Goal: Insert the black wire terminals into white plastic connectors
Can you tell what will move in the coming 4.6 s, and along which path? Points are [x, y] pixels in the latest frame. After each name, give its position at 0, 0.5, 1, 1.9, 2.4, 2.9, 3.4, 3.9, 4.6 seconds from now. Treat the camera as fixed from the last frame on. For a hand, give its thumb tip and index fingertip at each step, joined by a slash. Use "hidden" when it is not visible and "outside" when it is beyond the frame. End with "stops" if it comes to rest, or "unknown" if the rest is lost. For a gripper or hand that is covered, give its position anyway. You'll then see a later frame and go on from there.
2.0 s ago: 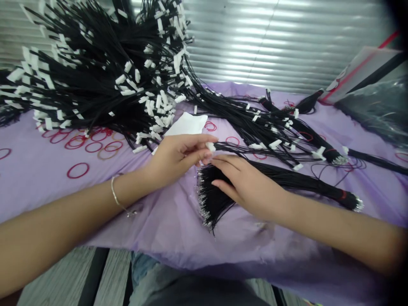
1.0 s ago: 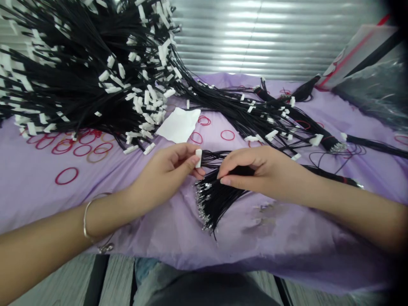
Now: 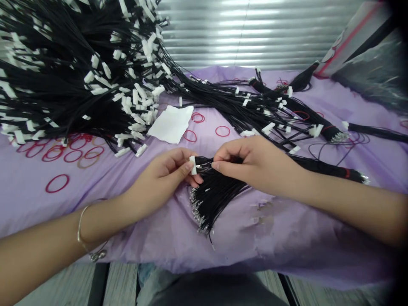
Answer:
right hand: [216, 167]/[220, 177] [220, 165]/[222, 172] [220, 169]/[221, 175] [219, 165]/[219, 175] [217, 167]/[217, 173] [214, 168]/[214, 173] [208, 168]/[209, 174] [215, 178]/[209, 171] [219, 165]/[221, 169]

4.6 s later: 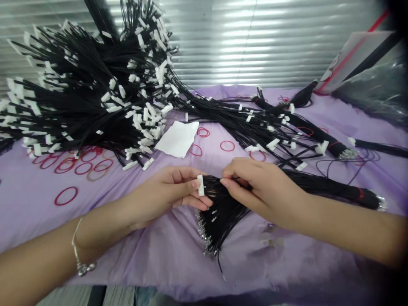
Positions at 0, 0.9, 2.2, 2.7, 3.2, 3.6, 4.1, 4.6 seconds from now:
left hand: [207, 184]/[212, 185] [209, 188]/[210, 187] [210, 188]/[210, 188] [210, 190]/[209, 192] [211, 192]/[208, 195] [206, 183]/[205, 185] [205, 182]/[206, 184] [206, 184]/[209, 184]
right hand: [225, 182]/[227, 187] [225, 182]/[227, 190] [221, 191]/[224, 198] [217, 190]/[221, 198] [217, 192]/[218, 195] [220, 199]/[215, 195] [227, 190]/[234, 195] [225, 185]/[230, 190]

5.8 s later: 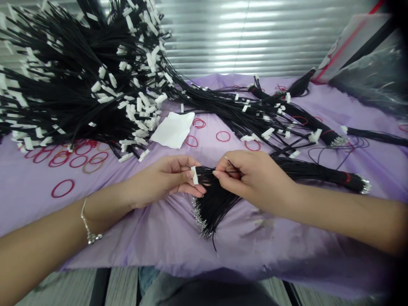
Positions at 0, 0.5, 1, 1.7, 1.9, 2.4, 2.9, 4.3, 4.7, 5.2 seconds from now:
right hand: [219, 175]/[225, 179] [219, 180]/[223, 184] [214, 170]/[211, 170] [220, 162]/[210, 160] [214, 172]/[208, 172] [214, 175]/[211, 178] [209, 181]/[217, 183] [210, 179]/[212, 179] [212, 199]/[213, 200] [220, 189]/[223, 194]

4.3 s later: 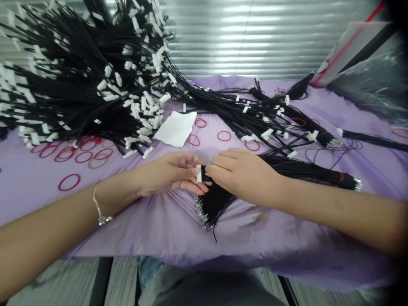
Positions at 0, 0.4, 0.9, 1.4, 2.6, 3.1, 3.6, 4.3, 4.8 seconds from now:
right hand: [211, 175]/[213, 176] [213, 194]/[214, 196] [221, 185]/[224, 189] [222, 180]/[225, 184] [215, 176]/[216, 182] [215, 175]/[216, 180] [214, 175]/[215, 179] [211, 177]/[213, 179] [206, 177]/[209, 180]

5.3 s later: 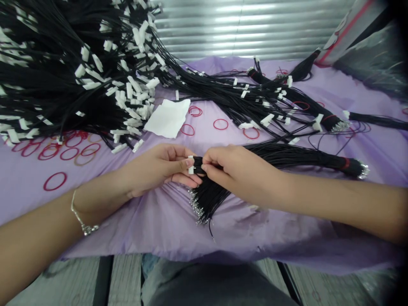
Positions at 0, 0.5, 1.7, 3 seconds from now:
left hand: [199, 164]/[199, 167] [201, 165]/[200, 168] [194, 158]/[194, 159] [194, 160]/[194, 161]
right hand: [206, 166]/[206, 174] [202, 166]/[205, 174] [206, 162]/[210, 164] [204, 167]/[206, 169]

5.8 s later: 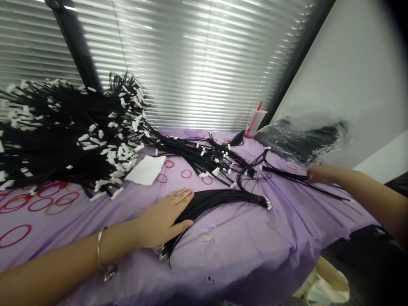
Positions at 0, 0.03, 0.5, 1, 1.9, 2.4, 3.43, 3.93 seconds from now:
black wire harness with white connector: [255, 163] [252, 163] [231, 161] [234, 160] [264, 169] [255, 170] [253, 174] [252, 175]
left hand: [193, 221]/[195, 196] [193, 221]/[195, 196] [192, 224]/[196, 201] [191, 223]/[197, 200] [193, 222]/[197, 202] [193, 222]/[197, 200] [192, 230]/[197, 200] [191, 230]/[197, 202]
right hand: [297, 156]/[294, 153] [294, 157]/[292, 154] [232, 178]/[235, 180] [232, 184]/[234, 183] [264, 178]/[264, 179] [261, 178]/[257, 181] [185, 133]/[186, 129] [185, 81]/[186, 81]

